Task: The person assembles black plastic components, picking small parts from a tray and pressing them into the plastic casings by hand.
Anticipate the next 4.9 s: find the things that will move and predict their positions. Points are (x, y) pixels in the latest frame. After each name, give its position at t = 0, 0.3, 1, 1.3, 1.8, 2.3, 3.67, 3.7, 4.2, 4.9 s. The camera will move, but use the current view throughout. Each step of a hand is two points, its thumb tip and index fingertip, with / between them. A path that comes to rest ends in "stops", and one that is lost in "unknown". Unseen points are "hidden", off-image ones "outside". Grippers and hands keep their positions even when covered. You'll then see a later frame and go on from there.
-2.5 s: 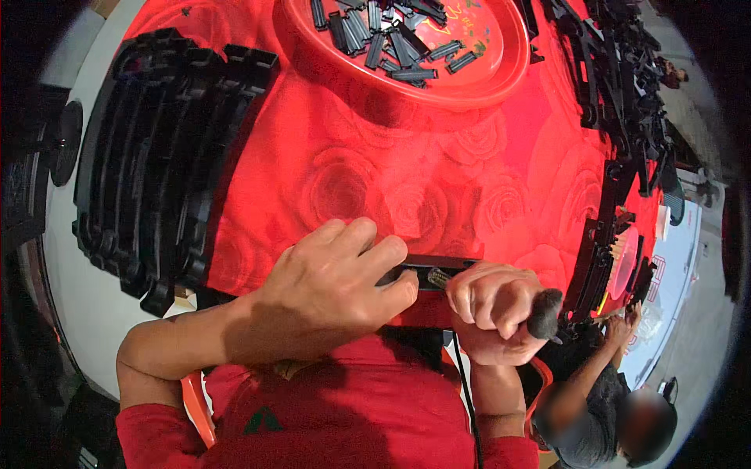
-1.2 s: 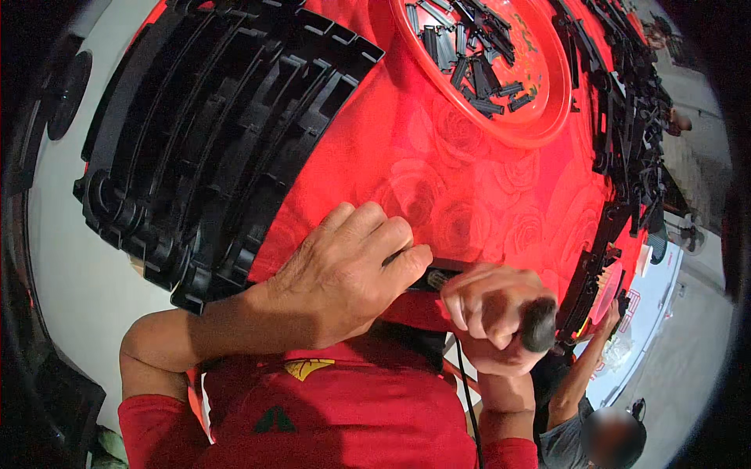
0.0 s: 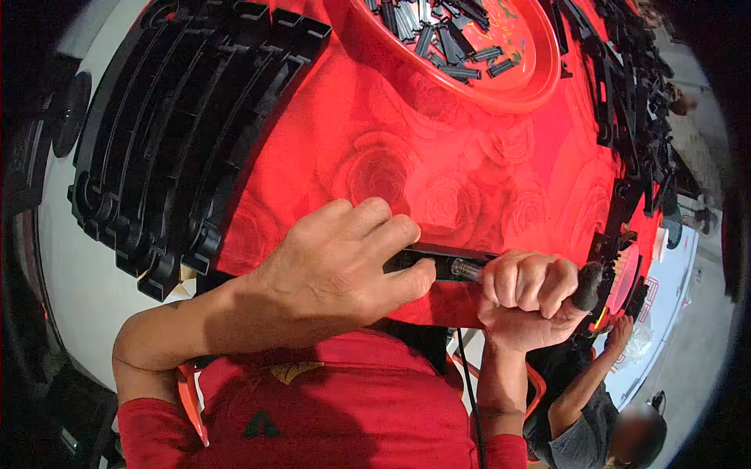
long black plastic casing: (405, 259) (405, 259) (406, 264) (407, 265) (410, 269) (400, 253) (369, 246) (367, 244) (388, 270) (397, 280)
small clear-handled screwdriver: (467, 270) (470, 269) (470, 274) (467, 274) (465, 274) (460, 273) (405, 276) (403, 273) (468, 278) (471, 284)
left hand: (393, 283)/(424, 273) (392, 283)/(425, 271) (398, 286)/(426, 274) (397, 288)/(425, 280) (399, 291)/(422, 285) (396, 280)/(427, 272) (369, 271)/(402, 244) (368, 270)/(402, 243) (380, 292)/(424, 288) (382, 302)/(417, 300)
right hand: (605, 288)/(541, 315) (612, 296)/(545, 318) (615, 292)/(546, 320) (607, 296)/(543, 321) (579, 325)/(533, 338) (592, 286)/(530, 317) (464, 344)/(492, 341) (475, 344)/(490, 341) (601, 299)/(538, 322) (603, 292)/(544, 323)

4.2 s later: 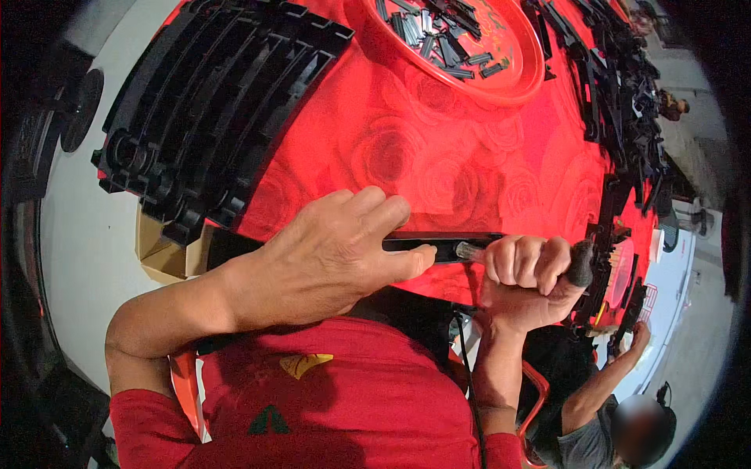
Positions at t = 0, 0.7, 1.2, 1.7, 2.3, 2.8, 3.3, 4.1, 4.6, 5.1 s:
long black plastic casing: (399, 244) (406, 257) (409, 265) (411, 263) (439, 235) (457, 252) (449, 260) (421, 260) (425, 267) (423, 252)
small clear-handled screwdriver: (472, 252) (475, 250) (478, 251) (477, 228) (474, 247) (472, 257) (534, 282) (486, 265) (491, 255) (485, 263)
left hand: (391, 265)/(433, 261) (392, 279)/(425, 275) (393, 290)/(428, 284) (391, 288)/(428, 281) (411, 279)/(446, 236) (416, 246)/(472, 195) (418, 237)/(426, 238) (410, 285)/(442, 272) (417, 290)/(447, 278) (410, 282)/(437, 266)
right hand: (596, 261)/(539, 292) (597, 255)/(546, 294) (604, 261)/(549, 296) (581, 269)/(546, 300) (516, 246)/(506, 243) (463, 249)/(478, 247) (645, 290)/(577, 313) (601, 282)/(543, 305) (604, 292)/(537, 318) (594, 251)/(535, 294)

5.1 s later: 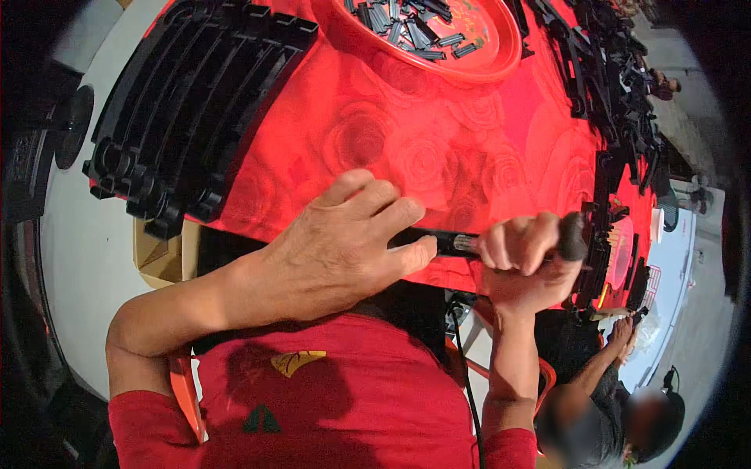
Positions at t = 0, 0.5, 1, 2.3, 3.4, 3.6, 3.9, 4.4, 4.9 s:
long black plastic casing: (406, 237) (379, 236) (402, 237) (392, 243) (406, 253) (414, 255) (391, 283) (373, 301) (391, 299)
small clear-handled screwdriver: (466, 243) (437, 237) (479, 234) (527, 125) stops
left hand: (394, 268)/(421, 250) (377, 261)/(396, 243) (368, 260)/(376, 248) (397, 196)/(434, 141) (373, 304)/(420, 263) (388, 297)/(417, 226) (409, 250)/(425, 232) (432, 224)/(413, 243) (440, 255)/(414, 267)
right hand: (586, 225)/(526, 275) (578, 257)/(501, 299) (647, 235)/(564, 279) (413, 268)/(424, 242) (426, 275)/(434, 255) (430, 276)/(437, 250) (400, 298)/(402, 261) (383, 334)/(384, 280) (360, 335)/(378, 278)

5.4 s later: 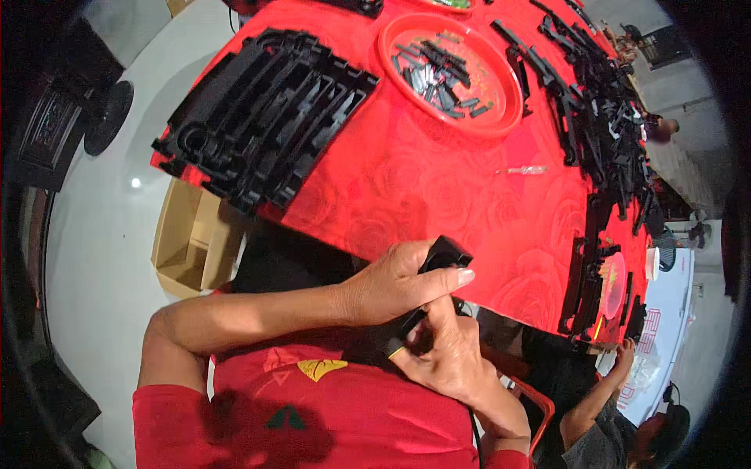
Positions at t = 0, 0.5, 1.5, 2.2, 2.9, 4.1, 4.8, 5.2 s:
long black plastic casing: (413, 314) (415, 322) (417, 323) (429, 268) (431, 251) (428, 265) (431, 255) (419, 246)
left hand: (463, 276)/(453, 287) (470, 272)/(449, 296) (469, 261)/(446, 294) (426, 284)/(401, 265) (414, 259)/(422, 241) (415, 275)/(418, 253) (411, 261)/(419, 231) (433, 176)/(438, 177)
right hand: (392, 345)/(412, 298) (393, 344)/(416, 295) (388, 349)/(421, 309) (454, 299)/(456, 254) (431, 308)/(426, 260) (427, 303)/(420, 269) (435, 298)/(430, 261) (409, 317)/(410, 268)

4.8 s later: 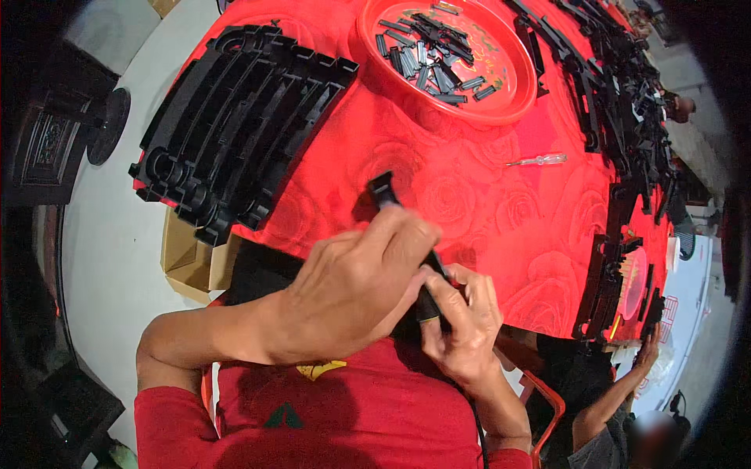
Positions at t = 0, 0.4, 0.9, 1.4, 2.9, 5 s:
long black plastic casing: (427, 265) (410, 258) (410, 312) (385, 320) (392, 349) (388, 353)
left hand: (402, 274)/(409, 243) (424, 178)/(435, 174) (446, 223)/(459, 230) (445, 202)/(446, 235) (463, 249)/(456, 268) (462, 248)/(456, 278)
right hand: (434, 308)/(426, 271) (402, 331)/(399, 284) (401, 341)/(415, 285) (376, 345)/(400, 272) (377, 359)/(398, 310) (376, 366)/(391, 326)

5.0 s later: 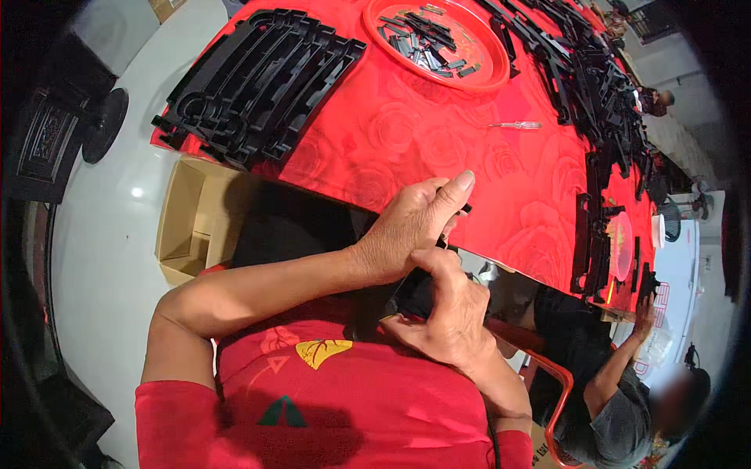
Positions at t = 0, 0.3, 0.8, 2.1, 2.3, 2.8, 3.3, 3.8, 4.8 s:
long black plastic casing: (405, 287) (403, 288) (411, 252) (467, 234) (449, 233) (439, 251) (452, 262) (430, 246) (407, 206)
left hand: (464, 173)/(460, 211) (462, 175)/(462, 213) (457, 131)/(469, 183) (438, 265)/(451, 236) (416, 263)/(438, 232) (405, 295)/(421, 272) (433, 281)/(438, 250) (417, 249)/(413, 243) (388, 214)/(391, 193)
right hand: (390, 314)/(408, 253) (389, 318)/(404, 259) (447, 266)/(464, 233) (477, 188)/(449, 186) (463, 188)/(443, 194) (454, 210)/(436, 228) (518, 201)/(492, 220) (534, 226)/(525, 174) (444, 244)/(444, 249)

